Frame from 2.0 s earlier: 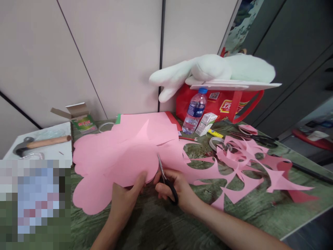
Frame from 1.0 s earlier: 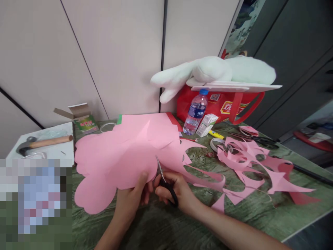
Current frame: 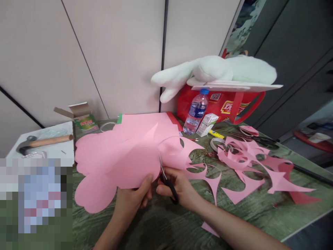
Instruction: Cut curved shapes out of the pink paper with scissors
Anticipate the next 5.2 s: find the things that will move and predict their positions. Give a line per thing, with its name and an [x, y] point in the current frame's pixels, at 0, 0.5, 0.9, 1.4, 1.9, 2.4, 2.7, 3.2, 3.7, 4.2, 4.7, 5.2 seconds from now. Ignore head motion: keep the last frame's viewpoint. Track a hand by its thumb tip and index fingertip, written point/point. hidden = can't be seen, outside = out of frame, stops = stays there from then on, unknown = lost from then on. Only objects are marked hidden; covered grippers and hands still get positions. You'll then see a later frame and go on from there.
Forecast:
left hand: [151, 174]/[148, 198] [151, 174]/[148, 197] [150, 174]/[147, 198] [150, 173]/[146, 196] [148, 173]/[145, 194] [150, 172]/[146, 197] [154, 175]/[149, 195] [154, 175]/[149, 193] [152, 174]/[146, 193] [150, 173]/[145, 196] [148, 171]/[147, 195] [153, 174]/[150, 192]
right hand: [156, 193]/[161, 185] [156, 190]/[160, 186] [155, 189]/[159, 185] [155, 186]/[158, 186] [155, 187]/[158, 187] [153, 194]/[155, 193] [155, 198]/[157, 188] [155, 193]/[156, 188] [153, 193]/[156, 187] [154, 189]/[157, 189] [156, 189]/[158, 192] [154, 196]/[161, 190]

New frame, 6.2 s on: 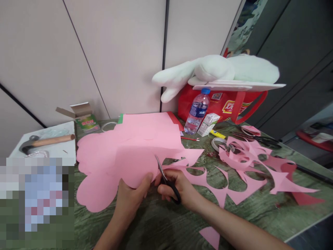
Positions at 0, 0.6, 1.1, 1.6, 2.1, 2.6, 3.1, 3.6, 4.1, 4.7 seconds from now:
black-handled scissors: [165, 181] [165, 181] [166, 180] [166, 180] [166, 179] [166, 179] [162, 206] [171, 178] [174, 175] [165, 179]
pink paper sheet with rounded cut edge: [138, 164] [137, 163] [140, 165] [139, 164] [139, 161] [139, 158] [124, 159] [125, 153] [135, 155] [136, 158]
left hand: [151, 173]/[144, 192] [149, 170]/[148, 194] [154, 173]/[149, 196] [151, 172]/[145, 198] [148, 172]/[143, 196] [148, 168]/[147, 193] [133, 162]/[137, 180] [138, 162]/[143, 166] [142, 166]/[146, 167] [146, 168]/[147, 171]
right hand: [154, 188]/[157, 187] [155, 187]/[157, 192] [155, 188]/[160, 189] [156, 187]/[156, 185] [157, 186]/[158, 186] [157, 185]/[157, 186] [160, 230]/[149, 220] [174, 173]/[148, 167] [178, 178]/[154, 169] [156, 191]/[157, 185]

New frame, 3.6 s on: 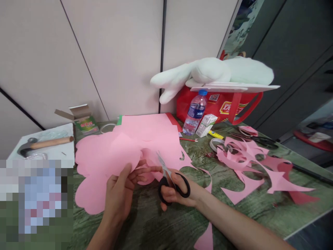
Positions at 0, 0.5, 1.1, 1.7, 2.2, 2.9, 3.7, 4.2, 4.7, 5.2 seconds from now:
pink paper sheet with rounded cut edge: [124, 155] [134, 157] [135, 159] [137, 160] [142, 164] [142, 165] [142, 164] [140, 162] [139, 161] [141, 166]
left hand: [136, 163]/[141, 167] [141, 167]/[145, 168] [145, 169]/[145, 172] [146, 172]/[146, 169] [149, 174]/[150, 171] [150, 174]/[150, 171] [148, 173]/[149, 171] [146, 174]/[149, 174] [145, 173]/[146, 179] [156, 174]/[149, 196]
right hand: [173, 174]/[147, 168] [176, 179]/[152, 170] [155, 192]/[156, 186] [156, 194]/[158, 186] [159, 193]/[160, 184] [156, 190]/[160, 184] [155, 192]/[161, 185] [155, 189]/[159, 186] [155, 187]/[160, 187] [158, 194]/[159, 186]

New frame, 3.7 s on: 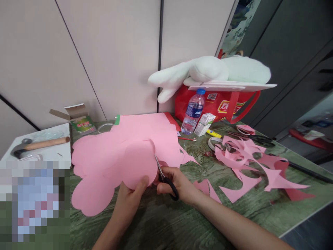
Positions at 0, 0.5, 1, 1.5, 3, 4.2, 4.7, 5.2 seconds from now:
left hand: [146, 173]/[147, 171] [144, 174]/[147, 174] [143, 173]/[144, 179] [154, 174]/[147, 197] [149, 175]/[149, 175] [150, 174]/[142, 193] [150, 175]/[142, 195] [149, 174]/[140, 193]

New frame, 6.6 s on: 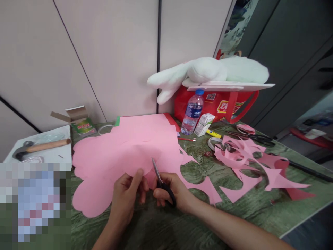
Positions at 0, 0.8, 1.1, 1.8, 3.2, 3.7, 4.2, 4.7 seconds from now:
pink paper sheet with rounded cut edge: [135, 162] [139, 171] [140, 171] [138, 170] [136, 167] [132, 171] [137, 173] [137, 172]
left hand: [146, 171]/[146, 186] [153, 177]/[154, 193] [153, 176]/[154, 192] [152, 176]/[152, 193] [147, 174]/[142, 197] [146, 170]/[142, 193] [151, 175]/[152, 186] [151, 175]/[149, 188]

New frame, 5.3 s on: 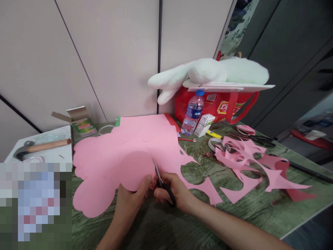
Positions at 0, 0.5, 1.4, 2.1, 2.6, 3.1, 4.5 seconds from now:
black-handled scissors: [161, 183] [161, 183] [163, 181] [164, 181] [164, 180] [164, 179] [167, 175]
pink paper sheet with rounded cut edge: [137, 171] [137, 170] [140, 169] [142, 169] [142, 167] [141, 165] [139, 161]
left hand: [150, 175]/[146, 194] [149, 175]/[144, 195] [150, 176]/[145, 199] [152, 177]/[147, 199] [151, 176]/[145, 199] [149, 174]/[144, 196] [146, 169]/[143, 189]
right hand: [150, 197]/[153, 188] [150, 194]/[154, 189] [153, 194]/[154, 185] [156, 189]/[155, 184] [154, 187]/[155, 186] [154, 186]/[155, 186] [156, 177]/[158, 180]

